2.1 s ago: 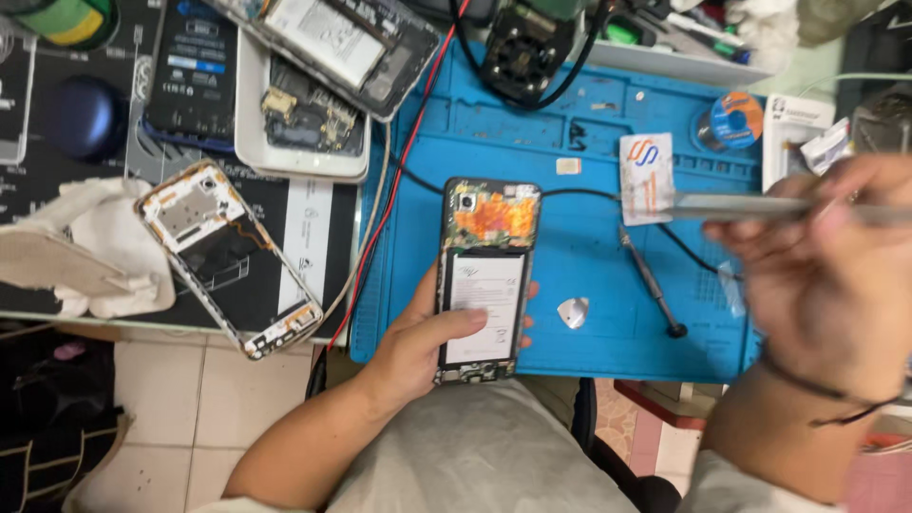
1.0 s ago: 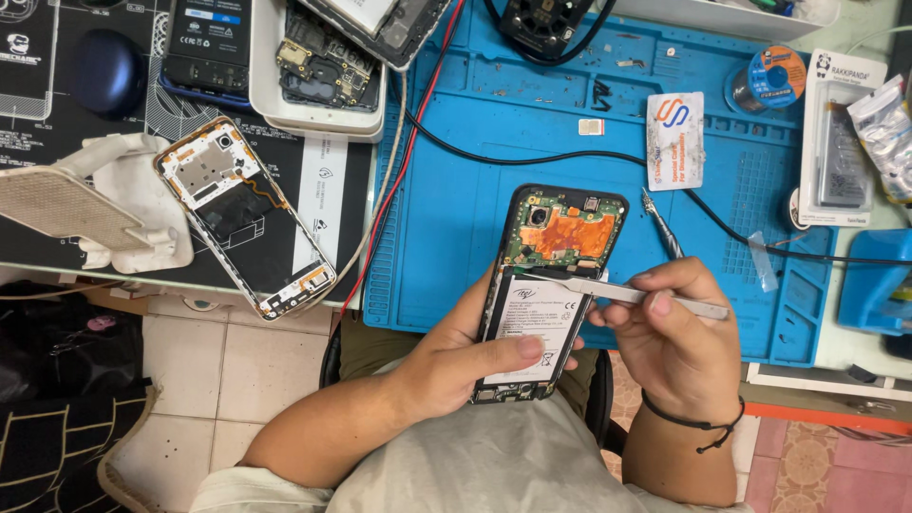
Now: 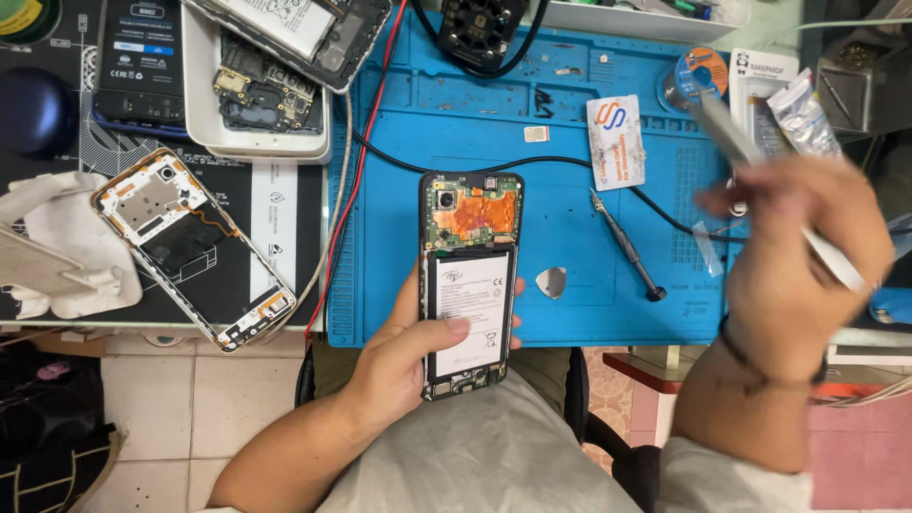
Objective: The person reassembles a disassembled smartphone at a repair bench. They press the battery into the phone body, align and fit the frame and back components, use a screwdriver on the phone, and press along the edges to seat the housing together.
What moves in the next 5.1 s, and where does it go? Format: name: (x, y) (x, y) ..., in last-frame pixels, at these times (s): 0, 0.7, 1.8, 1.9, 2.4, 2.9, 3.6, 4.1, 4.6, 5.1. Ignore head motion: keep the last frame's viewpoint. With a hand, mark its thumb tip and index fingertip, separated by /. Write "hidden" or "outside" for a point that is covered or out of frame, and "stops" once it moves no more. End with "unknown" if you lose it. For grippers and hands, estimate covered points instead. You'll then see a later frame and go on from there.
opened smartphone with white battery: (469, 285) (487, 288) (502, 300) (503, 301) (513, 302) (488, 290) (493, 298) (496, 297) (504, 299) (524, 302)
left hand: (456, 325)/(471, 242) (485, 341)/(491, 245) (529, 350)/(496, 233) (523, 350)/(497, 235) (521, 352)/(509, 244) (483, 325)/(479, 230) (486, 340)/(486, 239) (501, 346)/(492, 239) (509, 357)/(506, 245) (513, 367)/(526, 254)
right hand: (756, 197)/(742, 183) (685, 2)/outside (513, 257)/(523, 245) (516, 257)/(524, 249) (531, 272)/(539, 266) (587, 255)/(569, 250) (556, 261)/(570, 254) (517, 270)/(525, 229) (526, 277)/(537, 254) (542, 277)/(573, 262)

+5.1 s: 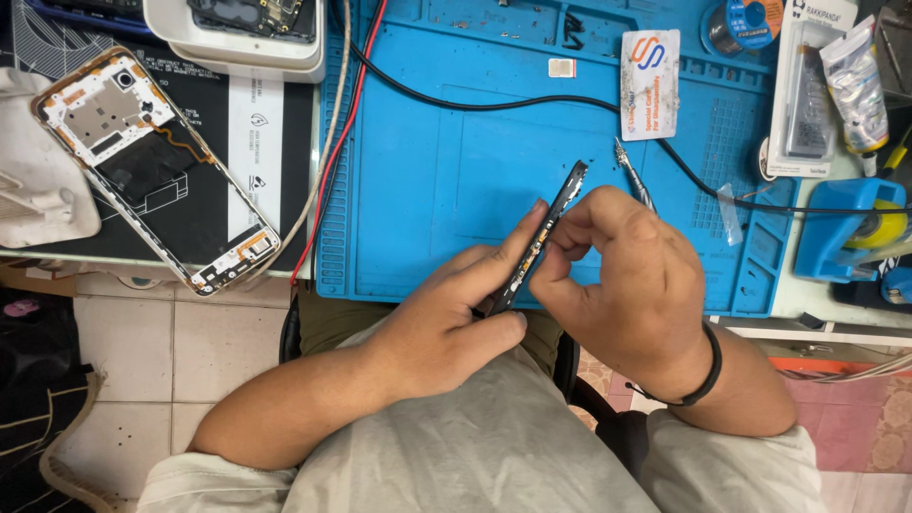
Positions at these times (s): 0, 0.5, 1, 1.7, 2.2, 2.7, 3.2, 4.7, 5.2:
opened smartphone with white battery: (530, 259) (528, 266) (505, 256) (403, 193) (432, 206) (482, 223) (496, 228) (497, 233) (503, 236)
blue rotary tool with thin metal shaft: (898, 285) (898, 285) (898, 285) outside (910, 362) (631, 269) (613, 261) (621, 272) (629, 272)
left hand: (512, 327)/(536, 207) (518, 329)/(534, 210) (496, 310)/(504, 194) (404, 246)/(419, 160) (426, 253)/(448, 174) (483, 219)/(475, 172) (493, 225)/(490, 186) (497, 231)/(495, 191) (501, 237)/(502, 195)
right hand: (552, 233)/(593, 216) (573, 239)/(589, 225) (605, 236)/(595, 224) outside (890, 321)/outside (598, 300)/(621, 233) (590, 295)/(610, 236) (602, 305)/(621, 244) (614, 303)/(634, 246)

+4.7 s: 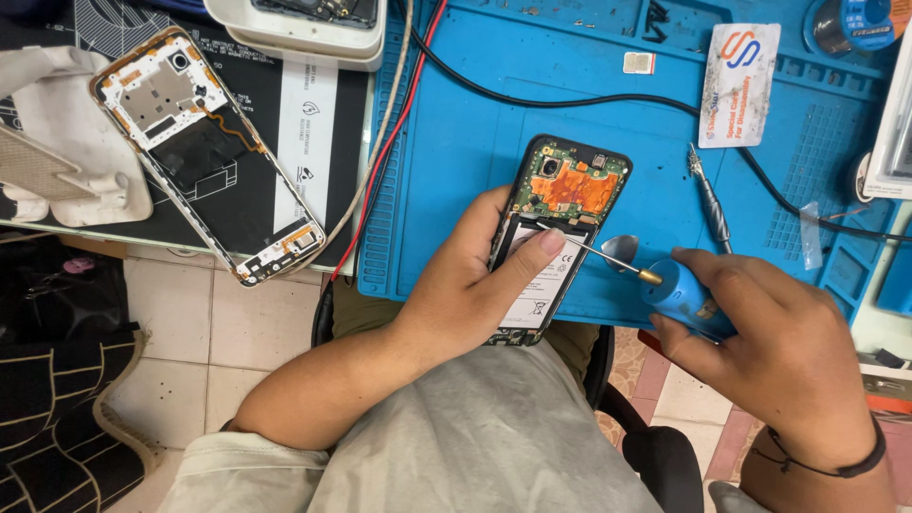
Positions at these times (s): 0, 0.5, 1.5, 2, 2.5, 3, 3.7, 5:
opened smartphone with white battery: (550, 242) (557, 245) (492, 224) (527, 218) (486, 193) (478, 192) (490, 208) (502, 230)
triangular metal pry pick: (618, 251) (618, 251) (618, 251) (618, 251) (618, 251) (607, 266) (578, 247) (580, 265)
left hand: (552, 242)/(550, 196) (557, 249)/(558, 200) (497, 258)/(485, 186) (525, 249)/(546, 193) (510, 221)/(487, 160) (505, 219)/(481, 151) (521, 247)/(492, 189) (543, 279)/(532, 226)

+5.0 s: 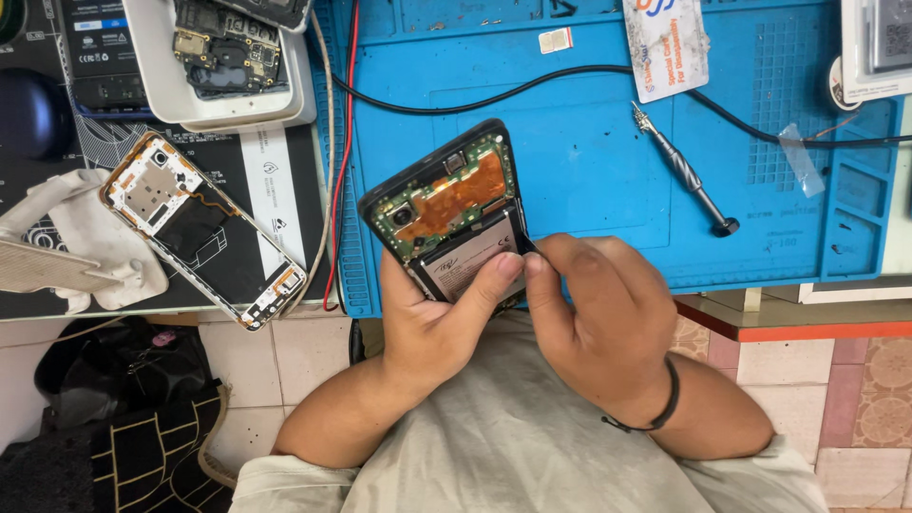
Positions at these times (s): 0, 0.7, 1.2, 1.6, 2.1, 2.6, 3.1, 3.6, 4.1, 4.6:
opened smartphone with white battery: (459, 228) (469, 236) (464, 236) (470, 237) (458, 216) (455, 214) (458, 209) (460, 212) (476, 201) (474, 198)
triangular metal pry pick: (529, 245) (532, 246) (551, 249) (547, 266) (540, 233) (536, 232) (538, 223) (540, 227) (540, 226) (561, 221)
left hand: (510, 266)/(487, 218) (510, 277)/(496, 224) (508, 271)/(484, 216) (507, 273)/(490, 214) (499, 240)/(459, 187) (497, 239)/(459, 185) (500, 235)/(467, 184) (502, 238)/(471, 187) (537, 260)/(463, 146) (548, 248)/(449, 145)
right hand: (536, 257)/(544, 250) (537, 264)/(555, 250) (544, 266)/(563, 255) (559, 258)/(568, 249) (554, 242)/(547, 216) (557, 232)/(558, 231) (557, 213)/(559, 218) (548, 229)/(556, 228) (545, 233)/(561, 233) (573, 219)/(583, 221)

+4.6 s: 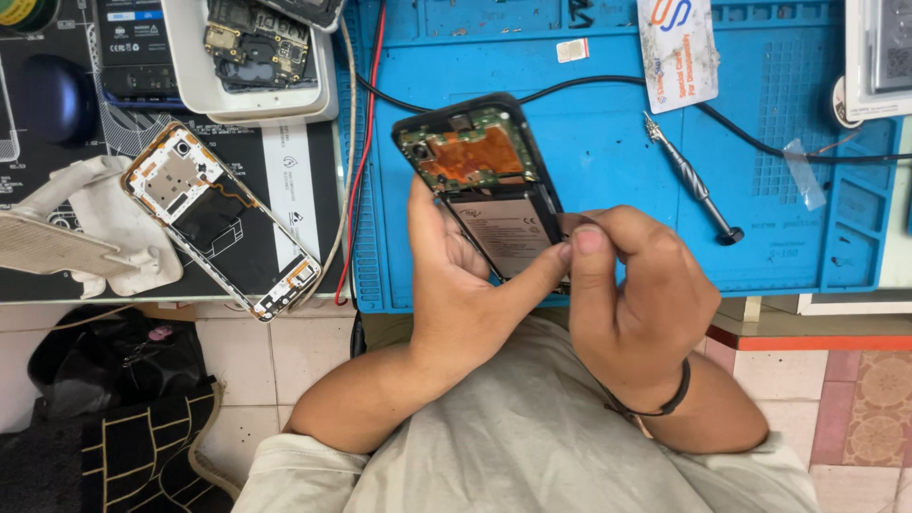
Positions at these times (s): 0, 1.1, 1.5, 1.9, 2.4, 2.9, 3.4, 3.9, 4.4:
opened smartphone with white battery: (489, 200) (446, 184) (457, 227) (457, 224) (440, 212) (428, 196) (507, 252) (560, 309) (508, 217)
triangular metal pry pick: (574, 225) (607, 200) (616, 193) (616, 193) (616, 192) hidden hidden hidden (623, 210)
left hand: (560, 251)/(466, 147) (506, 228)/(424, 133) (496, 277)/(445, 151) (495, 275)/(442, 153) (487, 257)/(427, 146) (465, 224)/(399, 143) (300, 225)/(467, 194) (537, 318)/(569, 267) (531, 243)/(513, 168)
right hand: (585, 223)/(596, 225) (602, 200)/(610, 190) outside outside (612, 218)/(615, 183) (574, 296)/(576, 277) (641, 250)/(633, 238) (616, 255)/(599, 253) (645, 227)/(649, 188)

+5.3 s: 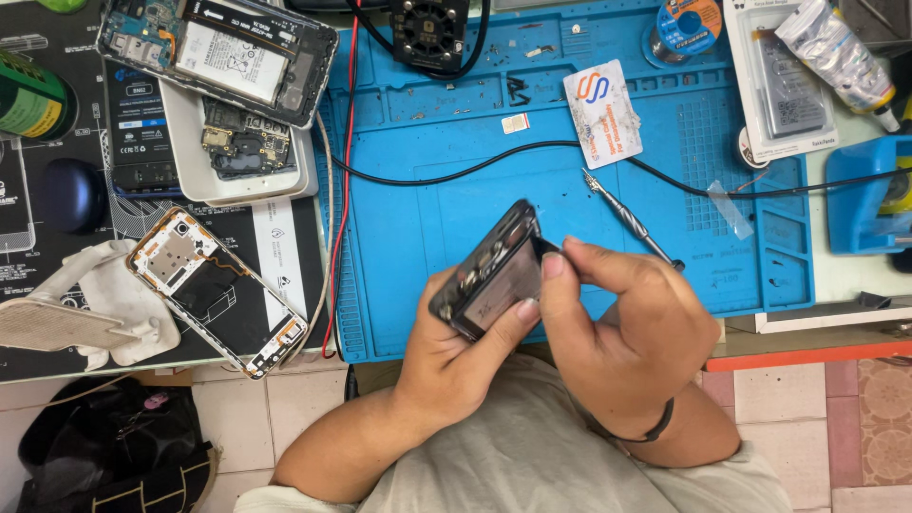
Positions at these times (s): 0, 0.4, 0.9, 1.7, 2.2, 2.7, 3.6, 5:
opened smartphone with white battery: (492, 278) (498, 298) (484, 296) (482, 296) (495, 301) (480, 296) (467, 312) (482, 217)
triangular metal pry pick: (546, 249) (551, 264) (578, 259) (548, 280) (548, 277) (542, 286) (544, 294) (531, 248)
left hand: (525, 312)/(520, 273) (532, 333)/(501, 289) (504, 310)/(504, 262) (516, 320)/(520, 281) (529, 341)/(500, 286) (512, 323)/(496, 273) (514, 326)/(513, 281) (515, 269)/(437, 140)
right hand: (558, 255)/(582, 253) (555, 268)/(579, 265) (589, 259)/(606, 235) (557, 283)/(593, 280) (550, 284)/(576, 286) (549, 305)/(563, 284) (566, 290)/(566, 285) (533, 267)/(535, 238)

